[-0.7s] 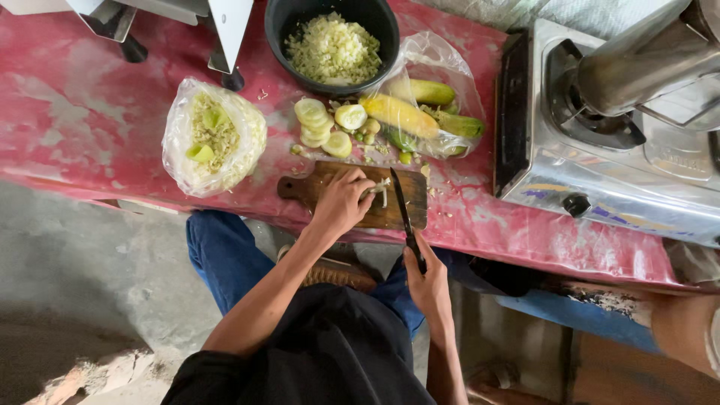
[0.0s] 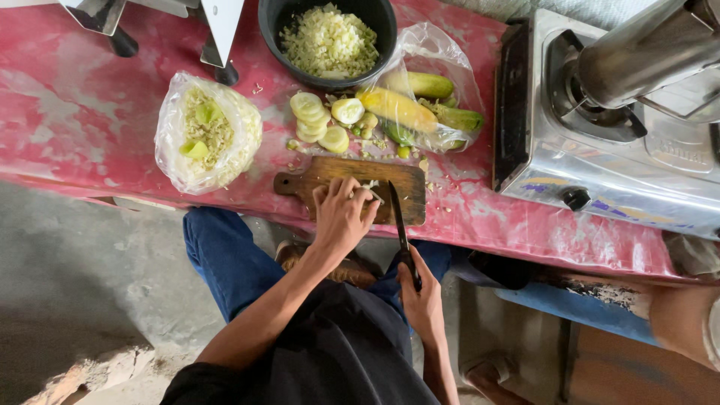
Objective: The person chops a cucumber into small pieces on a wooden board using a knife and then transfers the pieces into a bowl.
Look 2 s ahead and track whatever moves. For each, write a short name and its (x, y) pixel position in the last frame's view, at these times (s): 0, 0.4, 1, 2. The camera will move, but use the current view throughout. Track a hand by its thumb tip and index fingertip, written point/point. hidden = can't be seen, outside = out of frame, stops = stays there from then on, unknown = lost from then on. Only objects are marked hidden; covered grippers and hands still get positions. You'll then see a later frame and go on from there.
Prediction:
black kitchen knife: (402, 234) (405, 237) (405, 224) (395, 218)
right hand: (399, 265)/(405, 244) (403, 269)/(409, 248) (400, 255)/(411, 234) (394, 249)/(405, 228)

